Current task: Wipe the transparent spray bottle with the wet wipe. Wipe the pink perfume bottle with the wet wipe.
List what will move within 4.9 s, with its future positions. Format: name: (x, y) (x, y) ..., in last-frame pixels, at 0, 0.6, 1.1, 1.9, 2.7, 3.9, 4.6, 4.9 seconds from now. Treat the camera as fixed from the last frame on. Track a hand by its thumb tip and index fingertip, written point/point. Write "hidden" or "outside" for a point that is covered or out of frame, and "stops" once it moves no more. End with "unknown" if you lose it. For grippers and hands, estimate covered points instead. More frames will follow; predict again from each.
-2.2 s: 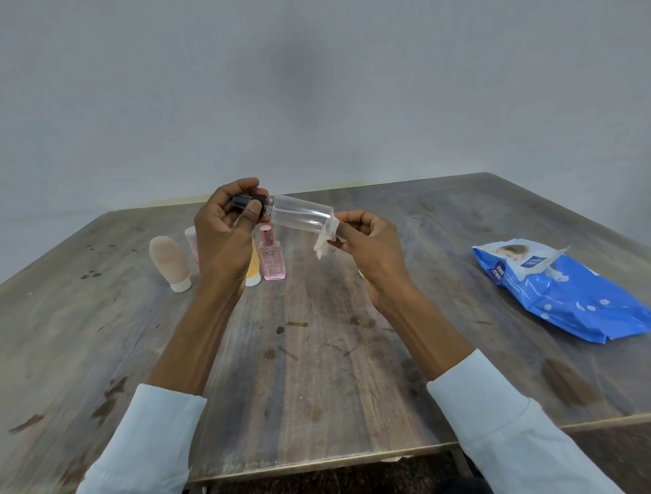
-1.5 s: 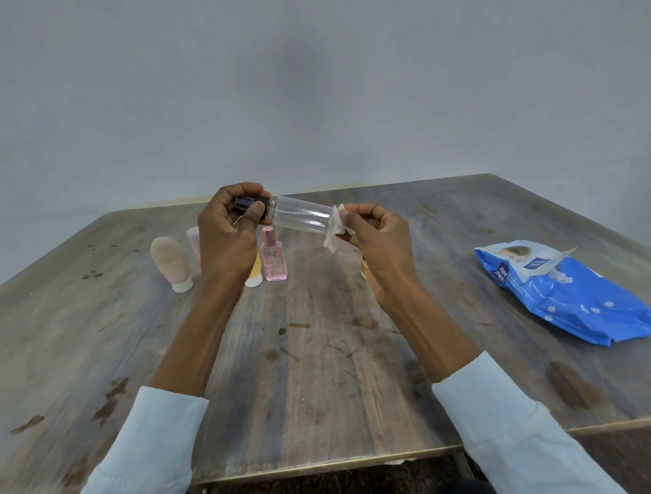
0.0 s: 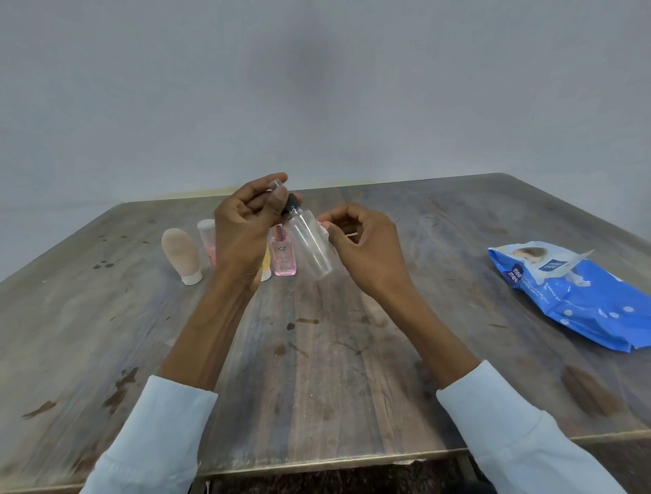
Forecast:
clear spray bottle with black nozzle: (307, 235) (302, 224) (301, 223) (283, 211) (350, 256) (342, 258) stops
white wet wipe: (324, 230) (298, 268) (336, 238) (334, 233) (365, 218) (369, 213) (295, 214) (307, 226)
left hand: (282, 192)/(282, 184) (268, 189)/(272, 174) (276, 188)/(260, 189) (239, 180)/(233, 180) (356, 225)/(336, 209) (357, 238)/(335, 198) (266, 214)/(269, 214) (279, 224)/(281, 220)
right hand: (329, 225)/(322, 226) (322, 243)/(314, 244) (321, 230)/(318, 226) (342, 234)/(337, 226) (363, 223)/(365, 214) (378, 207)/(386, 198) (303, 213)/(299, 209) (314, 223)/(310, 217)

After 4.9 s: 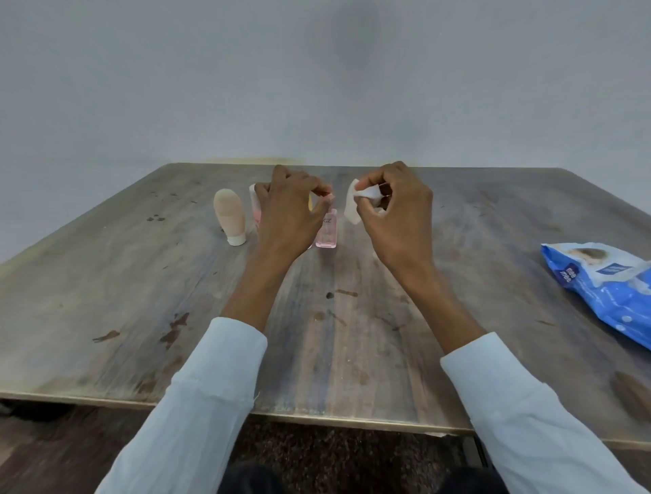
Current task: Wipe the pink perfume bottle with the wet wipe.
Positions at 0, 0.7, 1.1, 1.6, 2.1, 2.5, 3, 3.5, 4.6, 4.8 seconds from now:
white wet wipe: (358, 199) (353, 210) (356, 214) (361, 222) (359, 224) (360, 224) (365, 211) (381, 189) (349, 199) (344, 201)
pink glass perfume bottle: (328, 227) (331, 232) (340, 243) (332, 239) (330, 236) (330, 236) (351, 223) (350, 203) (342, 198) (339, 187)
left hand: (328, 195)/(330, 191) (328, 197)/(327, 195) (342, 202)/(338, 200) (345, 213)/(339, 199) (327, 225)/(334, 187) (327, 223)/(333, 198) (333, 205)/(337, 179) (328, 191)/(330, 164) (326, 182)/(331, 154) (322, 175)/(322, 148)
right hand: (365, 197)/(362, 190) (360, 210)/(356, 206) (357, 212)/(358, 212) (372, 219)/(368, 216) (369, 220)/(367, 219) (368, 221)/(365, 219) (376, 208)/(377, 200) (392, 187)/(396, 177) (362, 205)/(352, 192) (360, 211)/(348, 200)

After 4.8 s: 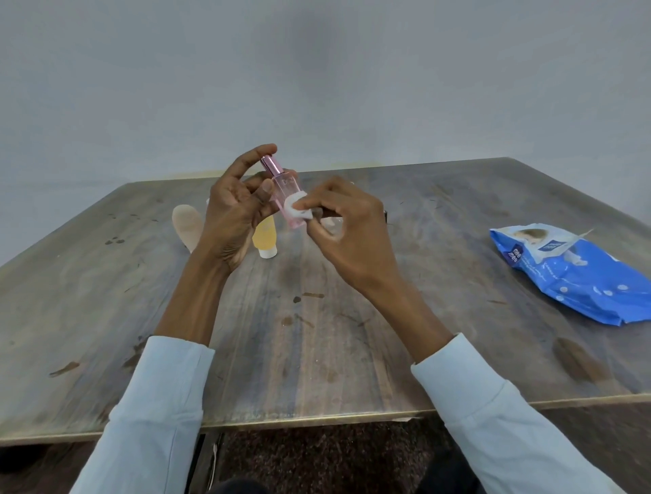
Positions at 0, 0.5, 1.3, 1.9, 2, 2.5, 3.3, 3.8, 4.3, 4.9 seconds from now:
white wet wipe: (297, 206) (314, 205) (305, 214) (310, 228) (293, 236) (308, 231) (329, 225) (318, 236) (301, 256) (288, 249)
pink glass perfume bottle: (286, 194) (293, 195) (306, 200) (290, 190) (292, 192) (306, 198) (309, 243) (303, 260) (296, 263) (295, 259)
left hand: (275, 183)/(272, 156) (279, 181)/(274, 156) (302, 195)/(300, 167) (269, 181)/(269, 149) (270, 183)/(272, 150) (295, 187)/(294, 158) (313, 224)/(316, 202) (307, 238)/(299, 226) (294, 234)/(292, 222) (291, 224)/(289, 216)
right hand: (315, 215)/(301, 205) (326, 212)/(316, 204) (318, 218)/(307, 209) (324, 219)/(321, 213) (316, 227)/(312, 221) (326, 229)/(325, 222) (334, 223)/(327, 221) (322, 234)/(316, 235) (307, 257)/(304, 255) (303, 259)/(294, 260)

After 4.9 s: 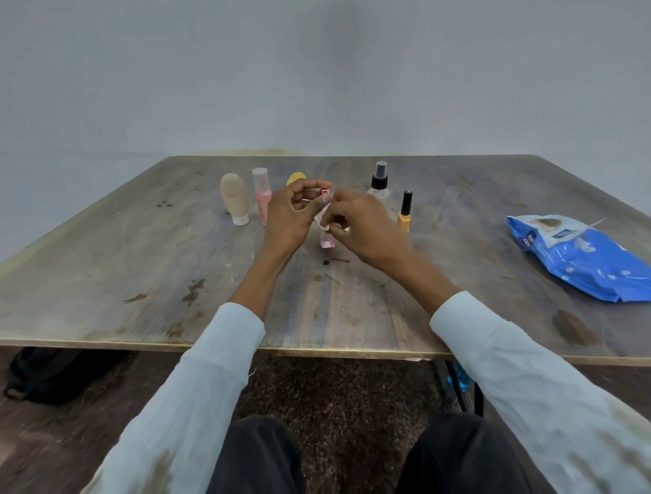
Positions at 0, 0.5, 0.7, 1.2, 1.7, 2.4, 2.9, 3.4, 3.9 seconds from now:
white wet wipe: (322, 218) (321, 238) (328, 217) (347, 193) (349, 160) (335, 177) (349, 174) (354, 166) (361, 164)
pink glass perfume bottle: (327, 228) (326, 218) (328, 228) (331, 222) (351, 182) (333, 162) (335, 167) (349, 179) (352, 183)
left hand: (327, 196)/(325, 189) (327, 196)/(326, 190) (327, 195)/(326, 188) (336, 209)/(332, 181) (354, 175)/(353, 146) (325, 157)/(320, 130) (326, 159)/(322, 131) (349, 165)/(346, 138) (347, 167)/(345, 141)
right hand: (335, 228)/(327, 228) (334, 246)/(327, 245) (336, 226)/(332, 221) (352, 186)/(355, 184) (361, 170)/(353, 161) (351, 188)/(343, 179) (358, 185)/(351, 175) (362, 176)/(358, 166) (365, 169)/(362, 162)

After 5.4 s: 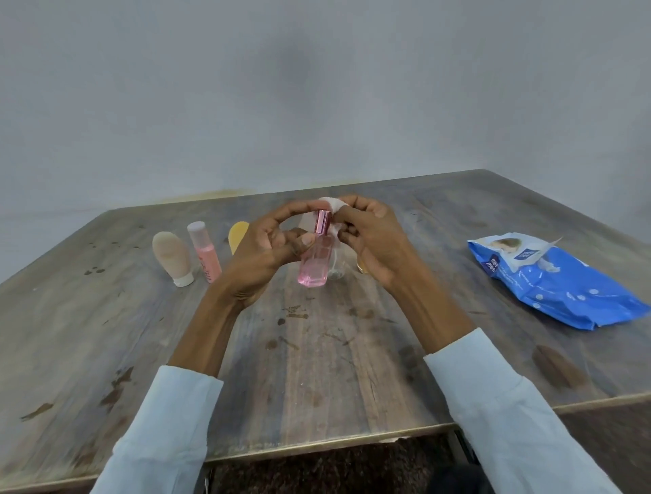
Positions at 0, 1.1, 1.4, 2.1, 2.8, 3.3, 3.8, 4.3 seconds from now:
white wet wipe: (334, 207) (307, 230) (327, 231) (310, 218) (313, 225) (310, 220) (308, 225) (295, 239)
pink glass perfume bottle: (317, 254) (306, 262) (308, 260) (298, 234) (283, 214) (278, 202) (277, 202) (258, 195)
left hand: (312, 236)/(317, 207) (317, 239)/(316, 213) (322, 235)/(314, 210) (292, 217)/(285, 184) (269, 204)/(254, 180) (279, 194)/(244, 171) (279, 195)/(245, 170) (253, 192)/(223, 170)
right hand: (330, 214)/(325, 213) (316, 232)/(304, 228) (323, 225)/(308, 218) (317, 222)/(309, 218) (312, 234)/(312, 226) (314, 226)/(310, 218) (314, 229)/(312, 226) (304, 232)/(298, 222)

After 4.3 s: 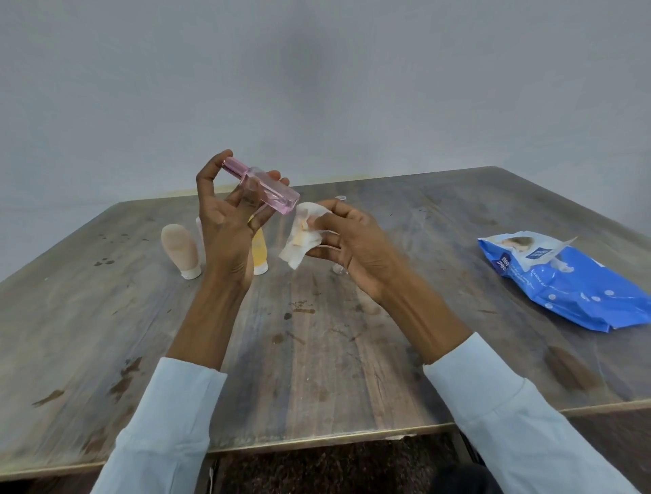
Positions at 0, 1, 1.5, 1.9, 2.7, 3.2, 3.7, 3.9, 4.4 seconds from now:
white wet wipe: (303, 233) (311, 231) (311, 230) (311, 231) (297, 233) (314, 223) (306, 214) (331, 206) (290, 231)
pink glass perfume bottle: (267, 188) (287, 195) (286, 195) (287, 197) (280, 193) (281, 205) (303, 224) (312, 226) (283, 202)
left hand: (261, 185)/(232, 162) (281, 184)/(250, 161) (280, 188)/(253, 164) (285, 185)/(253, 164) (293, 197)/(257, 166) (272, 192)/(264, 162) (299, 216)/(308, 175) (313, 207)/(313, 175) (277, 193)/(270, 162)
right hand: (312, 226)/(306, 216) (319, 222)/(320, 217) (325, 220)/(325, 213) (322, 220)/(322, 213) (306, 215)/(308, 212) (314, 214)/(311, 215) (314, 214)/(307, 209) (328, 204)/(326, 200) (296, 227)/(292, 227)

